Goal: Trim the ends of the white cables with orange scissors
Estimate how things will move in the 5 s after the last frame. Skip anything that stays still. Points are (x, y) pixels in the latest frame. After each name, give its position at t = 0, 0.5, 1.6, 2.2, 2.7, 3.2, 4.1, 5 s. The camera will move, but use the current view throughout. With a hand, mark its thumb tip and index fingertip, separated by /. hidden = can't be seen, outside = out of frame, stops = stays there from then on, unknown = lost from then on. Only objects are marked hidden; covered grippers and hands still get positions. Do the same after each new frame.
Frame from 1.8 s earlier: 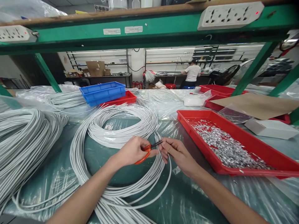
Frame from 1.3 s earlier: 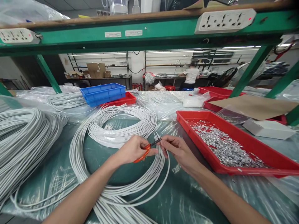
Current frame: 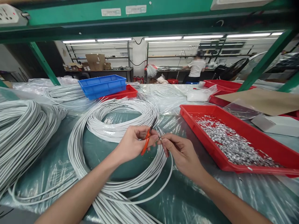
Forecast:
white cable: (167, 180) (168, 187) (169, 190) (165, 184) (164, 183) (165, 184) (166, 186) (167, 183)
left hand: (161, 140)/(158, 141) (158, 140)/(156, 145) (152, 145)/(152, 146) (151, 143)/(151, 144) (156, 143)/(154, 145) (152, 146)/(147, 147) (151, 149)/(148, 148) (150, 144)/(151, 146)
right hand: (162, 139)/(159, 147) (159, 141)/(159, 151) (159, 146)/(158, 147) (159, 143)/(158, 143) (159, 142)/(158, 142) (158, 144)/(158, 144) (161, 145)/(157, 147) (161, 142)/(160, 144)

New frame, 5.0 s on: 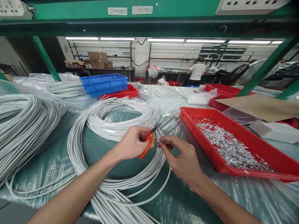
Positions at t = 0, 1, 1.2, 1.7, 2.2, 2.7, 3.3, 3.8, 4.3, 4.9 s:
orange-handled scissors: (149, 137) (150, 142) (149, 143) (148, 142) (148, 143) (148, 144) (149, 143) (149, 143) (149, 144) (153, 146)
left hand: (150, 143)/(151, 145) (149, 145)/(140, 145) (151, 146)/(141, 147) (153, 145)/(140, 147) (154, 145)/(139, 147) (153, 147)/(142, 151) (153, 147)/(141, 148) (154, 148)/(139, 146) (158, 150)/(140, 149) (164, 150)/(144, 153)
right hand: (161, 142)/(160, 144) (164, 136)/(162, 140) (163, 136)/(162, 142) (163, 137)/(161, 143) (161, 138)/(160, 144) (162, 140)/(160, 146) (163, 139)/(161, 145) (163, 139)/(162, 146) (162, 140)/(166, 145) (169, 139)/(168, 146)

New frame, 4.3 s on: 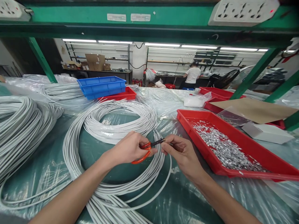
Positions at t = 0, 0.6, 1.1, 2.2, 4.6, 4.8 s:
orange-handled scissors: (148, 147) (152, 149) (151, 147) (147, 141) hidden (154, 147)
white cable: (166, 182) (164, 180) (166, 179) (171, 187) (171, 178) (171, 184)
left hand: (156, 153)/(139, 152) (162, 153)/(143, 156) (160, 149)/(143, 156) (161, 144)/(152, 146) unknown
right hand: (161, 143)/(164, 148) (168, 142)/(167, 148) (165, 139)/(164, 141) (158, 142)/(156, 148) (164, 137)/(165, 140) (166, 134)/(168, 142)

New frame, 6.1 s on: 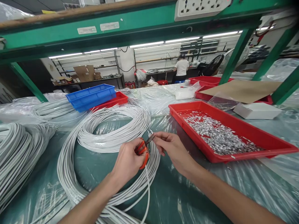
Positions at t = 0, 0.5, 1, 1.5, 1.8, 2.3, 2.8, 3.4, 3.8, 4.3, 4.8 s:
orange-handled scissors: (143, 149) (144, 149) (143, 148) (143, 146) (144, 149) (144, 149) (136, 141) (133, 140) (137, 144) (142, 149) (143, 149)
white cable: (149, 192) (150, 193) (149, 193) (149, 184) (151, 190) (154, 191) (157, 190) (158, 187) (152, 184) (150, 186) (147, 190)
left hand: (141, 153)/(141, 156) (143, 154)/(142, 156) (142, 154)/(142, 155) (143, 154)/(144, 155) (142, 155)/(144, 157) (147, 153)/(144, 156) (147, 142)/(144, 145) (145, 138)/(139, 145) (149, 140)/(145, 146) (156, 147)/(151, 151) (155, 148)/(148, 154)
right hand: (151, 136)/(151, 139) (152, 140)/(153, 141) (151, 139)/(152, 141) (151, 136)/(151, 140) (151, 139)/(151, 142) (150, 139)/(152, 146) (146, 142)/(146, 146) (145, 145)/(144, 147) (149, 138)/(150, 139) (150, 136)/(152, 135) (152, 136)/(151, 130)

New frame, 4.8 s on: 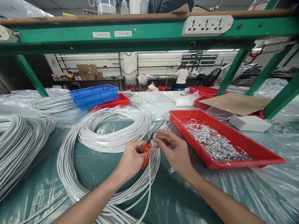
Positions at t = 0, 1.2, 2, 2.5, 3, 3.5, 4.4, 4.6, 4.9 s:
orange-handled scissors: (146, 150) (147, 150) (141, 147) (139, 143) (140, 145) (141, 145) (144, 150) stops
white cable: (150, 190) (151, 188) (159, 177) (162, 186) (162, 187) (164, 187) (162, 181) stops
left hand: (159, 150)/(151, 156) (160, 152)/(154, 156) (150, 148)/(139, 153) (149, 142)/(147, 145) (151, 145)/(148, 147) (152, 146)/(148, 150) (153, 155)/(136, 156) (154, 155)/(137, 157) (155, 154)/(139, 159)
right hand: (156, 138)/(155, 133) (156, 139)/(153, 131) (157, 135)/(155, 141) (153, 141)/(152, 149) (151, 144)/(150, 152) (151, 146)/(151, 156) (157, 138)/(154, 147) (157, 139)/(155, 148) (156, 138)/(153, 146)

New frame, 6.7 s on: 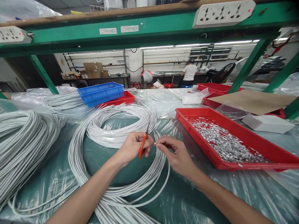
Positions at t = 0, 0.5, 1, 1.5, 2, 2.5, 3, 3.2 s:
orange-handled scissors: (144, 140) (143, 138) (144, 140) (144, 141) (147, 141) (146, 142) (145, 141) (148, 146)
white cable: (165, 183) (163, 181) (160, 183) (160, 183) (163, 184) (164, 183) (163, 178) (163, 176)
left hand: (156, 141)/(151, 147) (155, 142)/(147, 148) (156, 143)/(149, 149) (155, 143)/(149, 150) (157, 143)/(153, 147) (155, 145)/(153, 148) (155, 143)/(145, 148) (157, 150)/(141, 150)
right hand: (157, 143)/(155, 149) (156, 144)/(155, 145) (157, 145)/(155, 148) (156, 145)/(155, 149) (155, 143)/(154, 149) (155, 144)/(154, 148) (159, 137)/(157, 140) (161, 136)/(159, 137)

